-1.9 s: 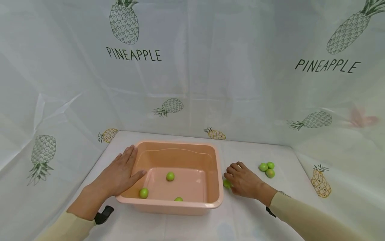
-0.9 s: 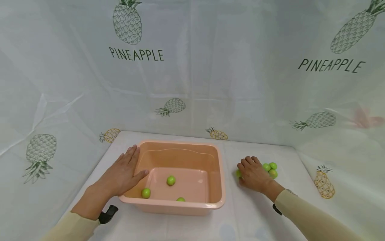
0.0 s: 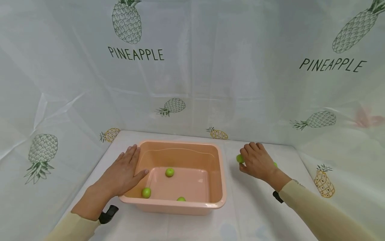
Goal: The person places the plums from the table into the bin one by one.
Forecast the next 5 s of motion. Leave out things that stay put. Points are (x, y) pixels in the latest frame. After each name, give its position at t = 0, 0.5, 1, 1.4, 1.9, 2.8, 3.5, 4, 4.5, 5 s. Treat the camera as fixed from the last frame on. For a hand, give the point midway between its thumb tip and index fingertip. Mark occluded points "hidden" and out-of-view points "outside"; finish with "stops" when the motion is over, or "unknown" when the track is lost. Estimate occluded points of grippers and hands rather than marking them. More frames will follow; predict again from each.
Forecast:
green plum: (240, 159) (229, 141) (196, 139) (172, 154) (169, 163) (168, 167) (169, 184) stops
right hand: (246, 160) (236, 144) (203, 142) (178, 156) (172, 167) (172, 170) (171, 169) (177, 156) (215, 140) (228, 161)

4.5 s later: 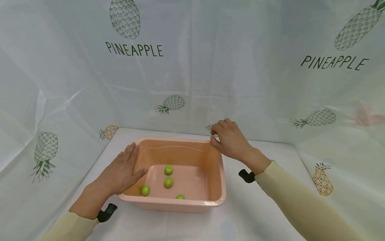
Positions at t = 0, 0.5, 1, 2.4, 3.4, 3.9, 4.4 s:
peach plastic bin: (174, 174) (174, 174) (174, 174) (174, 174) (185, 184) (198, 180) (198, 174)
green plum: hidden hidden hidden (228, 168) (256, 155) (227, 137) (185, 143)
left hand: (140, 159) (139, 160) (140, 159) (139, 158) (148, 169) (162, 165) (163, 157)
right hand: (215, 138) (228, 159) (223, 176) (232, 173) (251, 155) (221, 137) (190, 149)

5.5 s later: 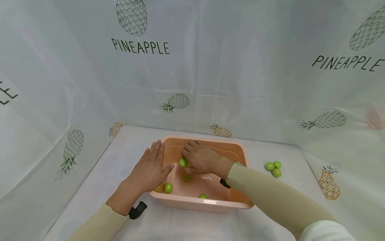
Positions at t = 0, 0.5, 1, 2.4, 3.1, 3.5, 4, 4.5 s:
green plum: (183, 163) (177, 154) (167, 177) stops
green plum: (277, 173) (277, 173) (277, 173) (277, 173) (277, 173) (277, 173) (272, 180) (272, 179)
right hand: (185, 165) (181, 160) (184, 156) (270, 146) (283, 171) (282, 178) (280, 183) (281, 183)

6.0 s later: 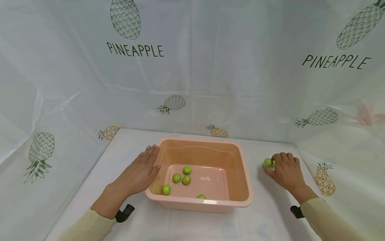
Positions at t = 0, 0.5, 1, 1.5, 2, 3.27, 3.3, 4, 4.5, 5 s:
green plum: (268, 162) (261, 144) (232, 148) (214, 161) (209, 165) (196, 181) stops
right hand: (275, 167) (268, 148) (237, 150) (218, 163) (212, 168) (218, 155) (220, 154) (277, 154) (281, 166) (280, 168)

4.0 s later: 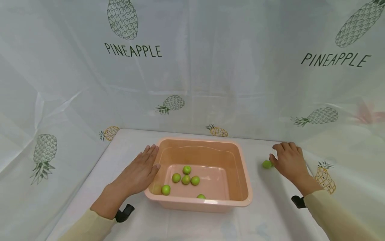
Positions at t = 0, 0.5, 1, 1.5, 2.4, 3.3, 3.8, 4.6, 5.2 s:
green plum: (273, 163) (273, 163) (273, 163) (274, 163) (273, 158) (273, 151) (250, 145) (218, 157) (201, 173)
right hand: (277, 154) (281, 165) (280, 167) (281, 166) (280, 162) (280, 156) (257, 148) (223, 160) (235, 153)

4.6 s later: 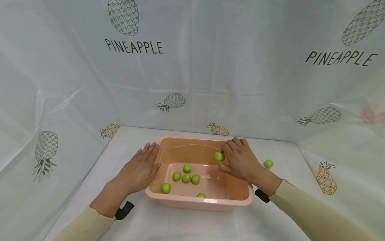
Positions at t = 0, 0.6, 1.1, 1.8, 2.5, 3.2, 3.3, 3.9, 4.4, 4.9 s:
green plum: (220, 156) (202, 172) stops
green plum: (268, 163) (268, 163) (268, 163) (269, 163) (268, 163) (269, 161) (269, 160) (265, 158) (261, 153) (255, 145)
right hand: (224, 159) (236, 152) (272, 152) (274, 165) (274, 168) (276, 167) (275, 166) (272, 162) (267, 157) (261, 147)

